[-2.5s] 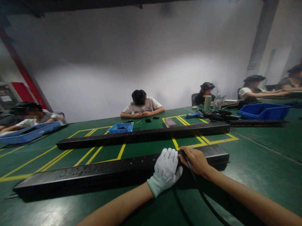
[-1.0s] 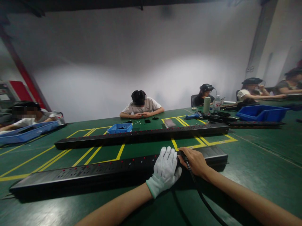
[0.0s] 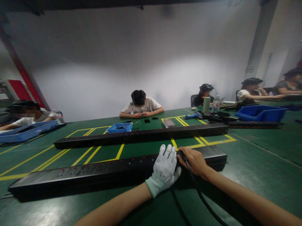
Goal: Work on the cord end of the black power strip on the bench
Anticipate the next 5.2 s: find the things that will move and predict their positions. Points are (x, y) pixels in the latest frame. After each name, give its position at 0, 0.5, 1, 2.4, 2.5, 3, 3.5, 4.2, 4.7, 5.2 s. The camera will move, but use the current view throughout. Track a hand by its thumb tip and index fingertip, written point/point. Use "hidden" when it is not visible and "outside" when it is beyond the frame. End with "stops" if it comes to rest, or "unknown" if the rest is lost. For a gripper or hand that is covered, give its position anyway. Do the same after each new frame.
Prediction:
right hand: (180, 155)/(179, 151) (180, 155)/(178, 150) (180, 155)/(177, 148) (180, 155)/(178, 149) (180, 155)/(178, 150) (180, 155)/(178, 150) (180, 155)/(178, 150) (180, 155)/(178, 150) (180, 157)/(177, 150) (181, 170)/(177, 150)

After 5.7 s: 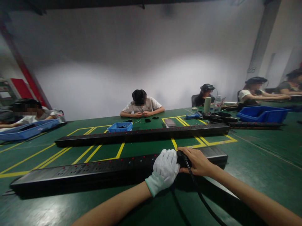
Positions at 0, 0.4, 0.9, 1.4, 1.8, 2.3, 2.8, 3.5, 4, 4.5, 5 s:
right hand: (181, 170)/(178, 150) (181, 169)/(178, 149) (181, 168)/(178, 149) (181, 167)/(178, 150) (181, 167)/(178, 150) (181, 166)/(177, 150) (180, 165)/(178, 150) (179, 164)/(177, 151) stops

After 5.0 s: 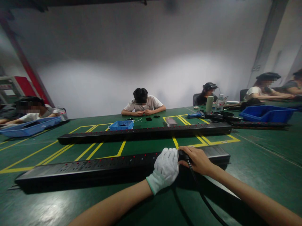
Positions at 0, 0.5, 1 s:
black plug with cord: (183, 155) (183, 155) (186, 148)
left hand: (177, 164)/(178, 151) (180, 165)/(179, 151) (182, 168)/(179, 152)
right hand: (180, 161)/(179, 150) (181, 159)/(178, 150) (185, 150)/(183, 145)

